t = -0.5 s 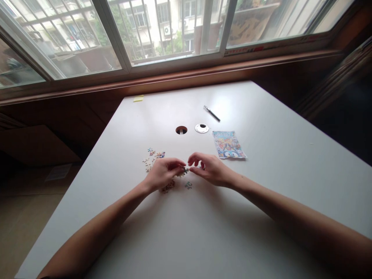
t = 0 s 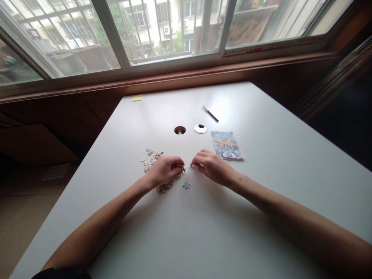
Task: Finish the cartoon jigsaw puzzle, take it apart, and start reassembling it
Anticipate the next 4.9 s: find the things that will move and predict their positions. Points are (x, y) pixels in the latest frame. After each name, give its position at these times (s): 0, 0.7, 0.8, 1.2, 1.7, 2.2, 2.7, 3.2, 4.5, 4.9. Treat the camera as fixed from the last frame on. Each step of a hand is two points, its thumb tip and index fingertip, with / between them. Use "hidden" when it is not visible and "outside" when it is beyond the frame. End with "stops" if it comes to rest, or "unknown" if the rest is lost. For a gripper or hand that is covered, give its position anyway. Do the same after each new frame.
pink puzzle piece: hidden hidden hidden hidden hidden hidden hidden (174, 163) (184, 167) (190, 161)
sky blue puzzle piece: (184, 170) (184, 170) (186, 170) (186, 173) (186, 173) (186, 173) (189, 170) (193, 170) (196, 172) (196, 172)
left hand: (181, 169)/(185, 169) (182, 168)/(186, 169) (183, 169)/(187, 170) (186, 165)/(190, 163) (189, 167)/(187, 167) (180, 170)/(179, 173) (180, 181)/(178, 184) (176, 165)/(175, 164) (175, 163)/(173, 165) (180, 164)/(181, 166)
right hand: (196, 164)/(194, 168) (198, 164)/(193, 169) (199, 164)/(191, 167) (197, 165)/(190, 166) (193, 167)/(191, 167) (196, 171)/(199, 179) (196, 170)/(191, 176) (195, 169)/(190, 170) (196, 170)/(189, 169) (198, 165)/(191, 164)

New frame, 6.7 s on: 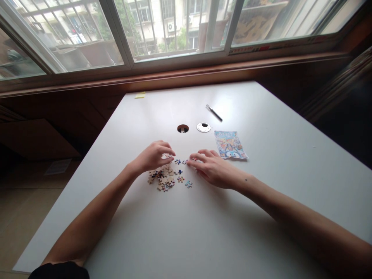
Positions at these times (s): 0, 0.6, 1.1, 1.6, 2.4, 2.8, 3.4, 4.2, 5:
light blue puzzle piece: (189, 184) (189, 184) (189, 184) (189, 184) (189, 184) (189, 184) (189, 184) (199, 167) (199, 167)
navy and white puzzle piece: (180, 172) (180, 172) (189, 166) hidden hidden hidden hidden hidden hidden
left hand: (174, 159)/(176, 157) (170, 167)/(174, 167) (170, 161)/(170, 164) (184, 172)/(185, 180) (182, 172)/(179, 178) (179, 159)/(180, 160) (183, 165)/(178, 169) (166, 179)/(172, 183) (169, 175)/(169, 181)
right hand: (197, 169)/(186, 165) (201, 165)/(191, 160) (196, 170)/(192, 170) (203, 161)/(200, 162) (204, 160)/(198, 160) (204, 161)/(197, 158) (200, 167)/(192, 168) (207, 170)/(210, 176) (209, 161)/(212, 167)

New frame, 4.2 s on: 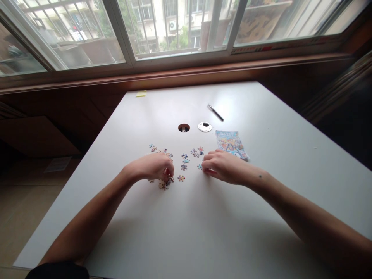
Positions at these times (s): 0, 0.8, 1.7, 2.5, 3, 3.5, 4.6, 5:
left hand: (167, 178)/(173, 181) (170, 174)/(171, 180) (175, 183)/(169, 181) (171, 171)/(167, 174) (162, 175)/(164, 177) (194, 182)/(192, 184) (190, 182)/(190, 185) (172, 176)/(173, 175)
right hand: (209, 169)/(211, 176) (211, 161)/(214, 167) (208, 166)/(200, 168) (206, 184)/(191, 191) (211, 166)/(202, 167) (209, 171)/(202, 176) (210, 168)/(204, 172) (197, 178)/(195, 180)

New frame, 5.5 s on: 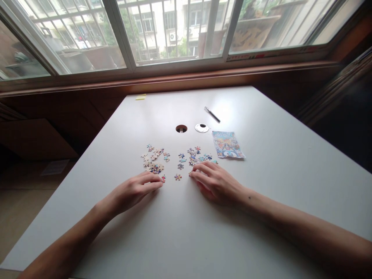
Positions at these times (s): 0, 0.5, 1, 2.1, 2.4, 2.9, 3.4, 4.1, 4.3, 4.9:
red puzzle piece: (163, 178) (164, 180) (164, 180) (164, 180) (164, 180) (164, 180) (164, 180) (174, 171) stops
blue and purple puzzle piece: hidden (160, 187) (160, 187) (160, 187) (160, 187) (160, 187) (160, 187) (160, 187) (170, 185) (171, 184)
left hand: (153, 188)/(165, 187) (166, 179)/(170, 181) (188, 184)/(193, 186) (161, 163)/(163, 164) (168, 171)/(164, 170) (166, 167)/(169, 169) (161, 164)/(166, 166) (156, 179)/(171, 172) (168, 181)/(171, 168) (160, 178)/(161, 181)
right hand: (199, 182)/(190, 177) (205, 172)/(202, 172) (201, 185)/(195, 186) (206, 176)/(197, 174) (203, 180)/(193, 174) stops

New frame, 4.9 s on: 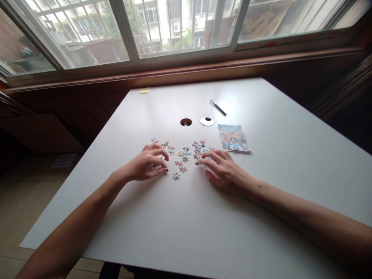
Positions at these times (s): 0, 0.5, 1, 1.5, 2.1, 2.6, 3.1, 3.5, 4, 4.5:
blue and purple puzzle piece: (176, 176) (176, 176) (183, 179) (191, 174) (195, 170) stops
left hand: (164, 170)/(166, 173) (166, 169)/(166, 168) (180, 187)/(188, 181) (188, 194)/(195, 173) (181, 176)/(187, 161) (172, 167)/(172, 169) (178, 170)/(183, 155) (166, 154)/(167, 153) (159, 150)/(162, 150) (164, 149)/(165, 149)
right hand: (208, 171)/(199, 165) (209, 171)/(199, 166) (209, 169)/(200, 164) (218, 158)/(215, 153) (218, 164)/(208, 154) (217, 165)/(206, 155) stops

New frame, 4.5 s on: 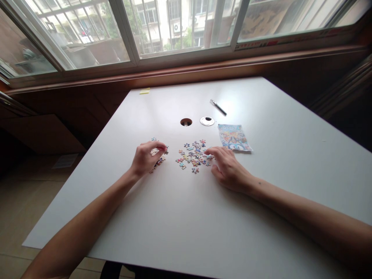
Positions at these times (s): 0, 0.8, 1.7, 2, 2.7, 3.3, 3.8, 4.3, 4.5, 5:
left hand: (165, 149)/(166, 149) (177, 166)/(183, 151) (172, 167)/(177, 162) (168, 156)/(173, 144) (149, 146)/(151, 147) (163, 151)/(169, 153) (152, 148)/(158, 146) (144, 146)/(147, 145) (147, 145)/(150, 144) (167, 148)/(174, 146)

